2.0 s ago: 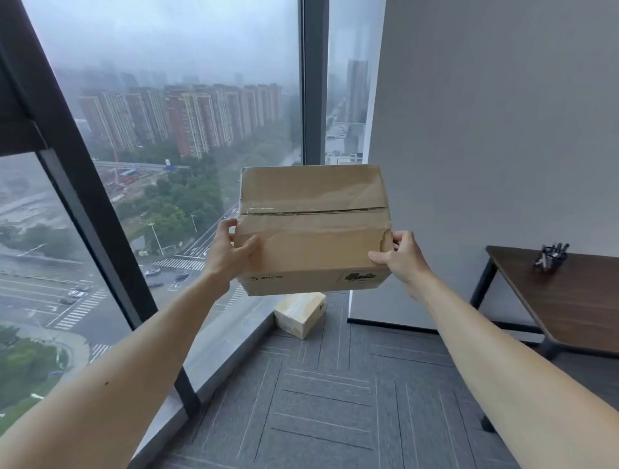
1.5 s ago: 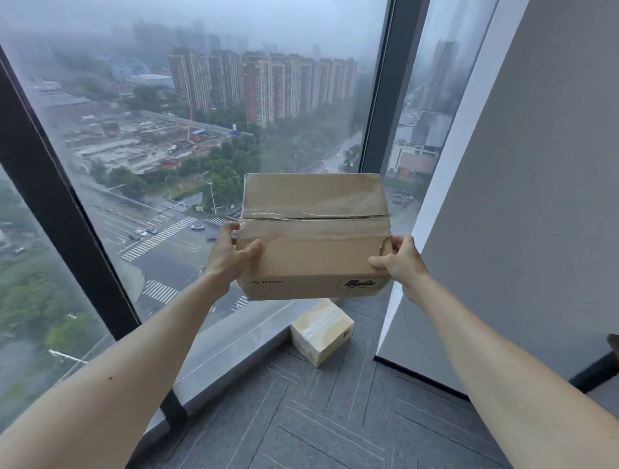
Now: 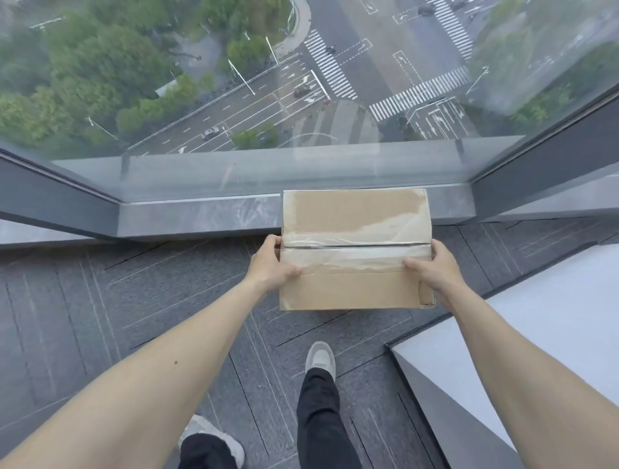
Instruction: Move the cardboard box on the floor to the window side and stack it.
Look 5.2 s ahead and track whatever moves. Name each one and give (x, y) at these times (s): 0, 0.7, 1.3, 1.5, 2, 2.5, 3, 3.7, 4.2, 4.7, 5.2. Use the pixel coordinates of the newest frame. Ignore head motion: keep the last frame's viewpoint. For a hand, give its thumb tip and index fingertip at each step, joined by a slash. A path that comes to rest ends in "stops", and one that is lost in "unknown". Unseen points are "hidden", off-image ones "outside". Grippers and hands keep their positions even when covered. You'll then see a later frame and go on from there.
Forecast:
taped cardboard box with printed logo: (357, 249) (356, 252) (354, 253) (328, 262) stops
left hand: (303, 270)/(288, 246) (313, 271)/(299, 250) (296, 263)/(283, 241) (237, 243)/(241, 242) unknown
right hand: (404, 261)/(420, 243) (390, 258)/(400, 246) (386, 255)/(399, 236) (350, 226)/(347, 227) outside unknown

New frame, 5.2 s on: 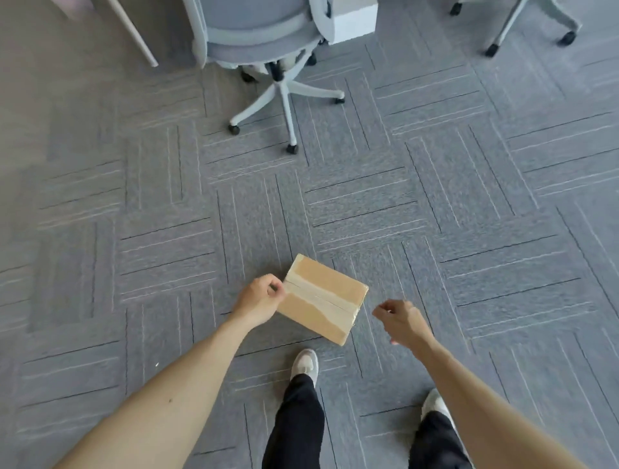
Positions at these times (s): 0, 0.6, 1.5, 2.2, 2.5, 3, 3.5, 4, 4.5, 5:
plain taped cardboard box: (322, 299) (320, 299) (327, 288) (484, 218) outside hidden hidden hidden hidden hidden
left hand: (285, 289)/(284, 294) (289, 287)/(285, 279) (293, 275)/(284, 271) (429, 150)/(402, 128) outside unknown
right hand: (378, 312)/(374, 319) (353, 312)/(359, 309) (350, 302)/(362, 301) outside unknown

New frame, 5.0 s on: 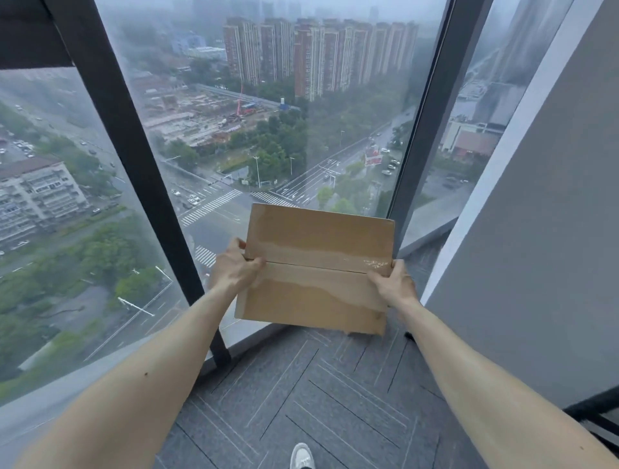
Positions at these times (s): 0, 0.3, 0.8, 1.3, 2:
plain taped cardboard box: (316, 268) (337, 217) (355, 198) (368, 217) (365, 253)
left hand: (263, 257)/(249, 248) (294, 209)/(284, 203) (323, 199)/(317, 197) (344, 223)/(338, 222) (346, 263)/(343, 262)
right hand: (370, 271)/(384, 267) (377, 217)/(391, 216) (382, 193)/(387, 192) (387, 209)/(389, 208) (382, 246)/(380, 246)

